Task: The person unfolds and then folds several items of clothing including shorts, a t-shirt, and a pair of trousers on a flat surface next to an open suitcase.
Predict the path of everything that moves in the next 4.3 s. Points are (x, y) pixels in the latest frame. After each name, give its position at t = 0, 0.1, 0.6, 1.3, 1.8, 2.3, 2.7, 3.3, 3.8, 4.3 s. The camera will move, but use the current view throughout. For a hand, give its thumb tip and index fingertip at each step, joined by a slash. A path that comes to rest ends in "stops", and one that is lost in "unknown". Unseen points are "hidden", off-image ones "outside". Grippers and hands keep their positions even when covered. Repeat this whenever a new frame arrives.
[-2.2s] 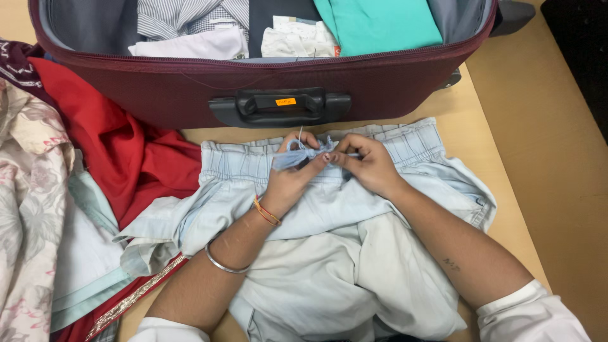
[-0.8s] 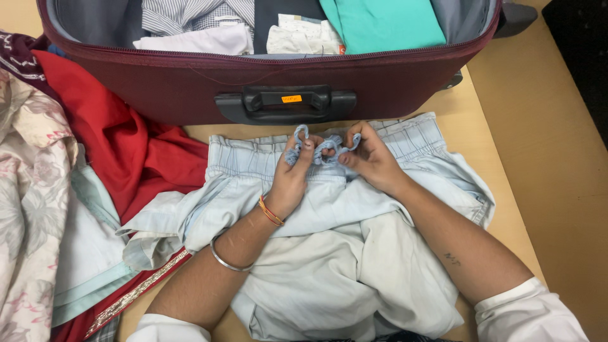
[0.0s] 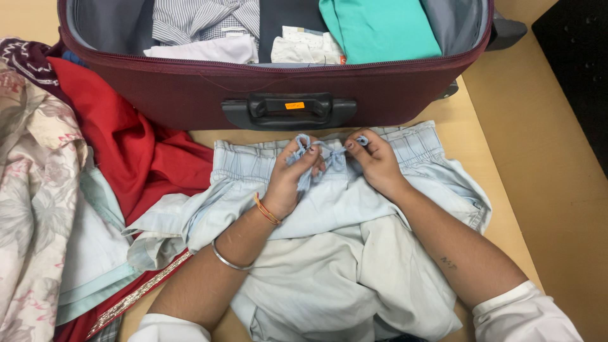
left hand: (312, 153)/(317, 150) (295, 141)/(305, 142) (274, 144)/(285, 120) (169, 115)/(156, 130) (323, 171)/(316, 153) (306, 163)/(298, 162) (294, 152)/(296, 157) (223, 137)/(207, 125) (304, 174)/(305, 172) (230, 146)/(237, 143)
right hand: (349, 144)/(348, 146) (354, 137)/(352, 143) (345, 141)/(351, 136) (324, 165)/(338, 162) (325, 163)/(326, 158) (320, 165)/(329, 160) (321, 164)/(328, 162) (325, 156)/(328, 158) (324, 161)/(326, 151) (323, 172)/(324, 163)

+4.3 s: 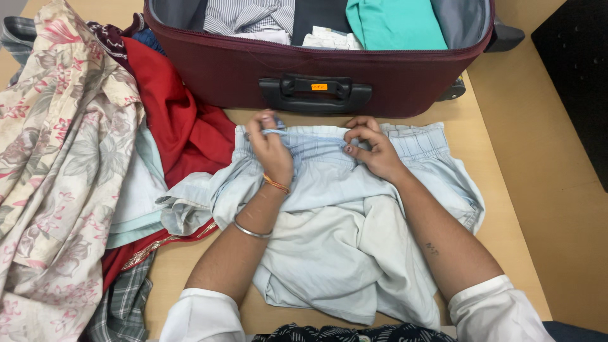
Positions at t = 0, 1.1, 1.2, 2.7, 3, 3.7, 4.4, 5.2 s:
left hand: (267, 117)/(273, 117) (235, 102)/(239, 73) (296, 123)/(310, 100) (327, 141)/(332, 147) (339, 149)/(336, 139) (333, 146)/(333, 146) (323, 134)/(332, 138) (342, 157)/(338, 152)
right hand: (344, 151)/(346, 143) (344, 140)/(346, 134) (344, 141)/(345, 135) (341, 145)/(343, 138) (341, 146)/(342, 138) (343, 148)/(345, 144) (332, 165)/(335, 155) (349, 150)/(352, 155)

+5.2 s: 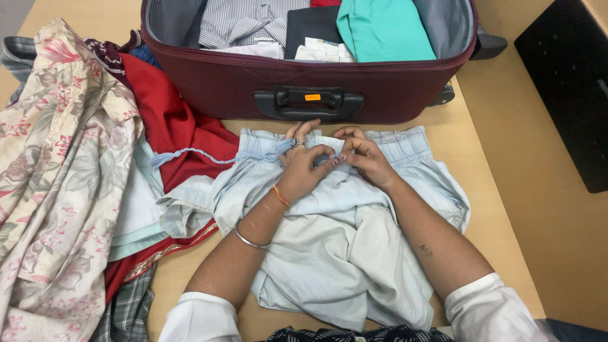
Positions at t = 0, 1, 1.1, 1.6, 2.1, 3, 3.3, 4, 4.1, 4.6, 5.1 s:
light blue drawstring trousers: (333, 220) (333, 218) (332, 218) (334, 217) (332, 216) (336, 216) (338, 246) (439, 163) (436, 159) (403, 150) (386, 98)
left hand: (336, 165)/(332, 160) (294, 134)/(289, 141) (295, 132)/(291, 139) (272, 127)/(280, 147) (186, 109)/(200, 111) (267, 149)/(254, 132) (346, 170)/(361, 142) (356, 227)/(359, 214) (330, 188)/(342, 181) (257, 131)/(248, 142) (159, 88)/(175, 74)
right hand: (343, 157)/(346, 162) (413, 113)/(393, 127) (417, 111)/(397, 126) (428, 114)/(394, 135) (445, 106)/(450, 115) (404, 153)/(412, 113) (349, 187)/(347, 138) outside outside outside outside

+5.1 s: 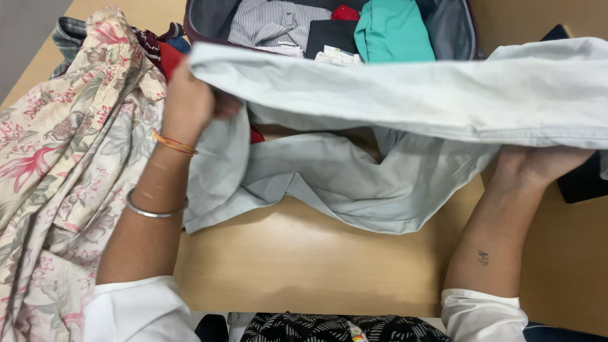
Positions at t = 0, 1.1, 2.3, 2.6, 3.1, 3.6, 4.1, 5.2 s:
light blue drawstring trousers: (399, 109) (387, 166) (218, 218) (84, 234) (144, 210) (149, 199) (124, 188) (100, 160)
turquoise green trousers: (393, 30) (393, 30) (393, 30) (393, 30) (393, 30) (393, 30) (393, 30) (404, 58)
left hand: (198, 76)/(213, 66) (272, 173)/(279, 149) unknown
right hand: (600, 109)/(591, 58) (571, 122)/(573, 67) (287, 63)/(287, 58) (136, 5)/outside (96, 102)/(103, 60) (133, 109)/(136, 77) (269, 134)/(269, 115) (357, 120)/(387, 95)

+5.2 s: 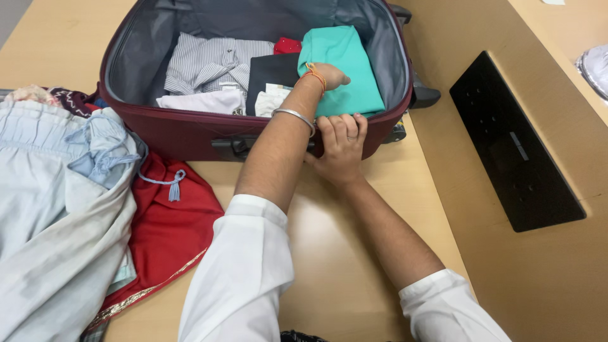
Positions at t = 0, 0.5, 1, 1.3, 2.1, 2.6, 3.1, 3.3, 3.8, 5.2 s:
turquoise green trousers: (347, 68) (349, 69) (334, 43) (279, 60) (235, 299) (286, 260) (286, 268) (285, 272) (289, 255) (258, 235)
left hand: (347, 80)/(333, 84) (345, 75)/(333, 76) (314, 20)/(318, 16) (224, 40)/(246, 26) (277, 243)/(271, 219) (304, 210)/(296, 195) (329, 247)/(326, 219) (313, 282)/(331, 220) (309, 209)/(301, 198) (265, 198)/(251, 173)
right hand: (297, 146)/(320, 119) (302, 148)/(322, 117) (294, 153)/(321, 113) (293, 152)/(321, 112) (300, 164)/(313, 117) (317, 218)/(321, 198) (329, 203)/(330, 188) (332, 200)/(331, 188) (345, 203)/(345, 203) (330, 214)/(331, 192)

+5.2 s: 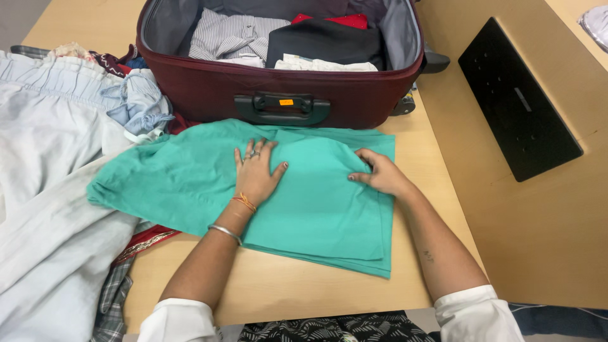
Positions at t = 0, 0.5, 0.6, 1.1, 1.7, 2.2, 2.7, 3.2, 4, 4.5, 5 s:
turquoise green trousers: (280, 195) (292, 192) (292, 190) (301, 192) (346, 209) (345, 212) (349, 216) (355, 213) (309, 186) (308, 216) (304, 184)
left hand: (286, 163)/(273, 140) (279, 163)/(269, 145) (257, 152)/(247, 135) (232, 139)/(231, 132) (299, 171)/(302, 158) (284, 155)/(278, 139) (298, 172)/(286, 143) (315, 195)/(321, 184) (156, 137)/(172, 127) (153, 115)/(172, 118) (145, 120)/(159, 129)
right hand: (347, 178)/(348, 160) (420, 128)/(434, 114) (355, 156)/(363, 139) (345, 168)/(364, 169) (331, 170)/(348, 151) (325, 183)/(336, 159) (315, 182)/(325, 159) (329, 196)/(339, 180) (401, 170)/(394, 155) (421, 228)/(397, 209) (405, 179)/(410, 168)

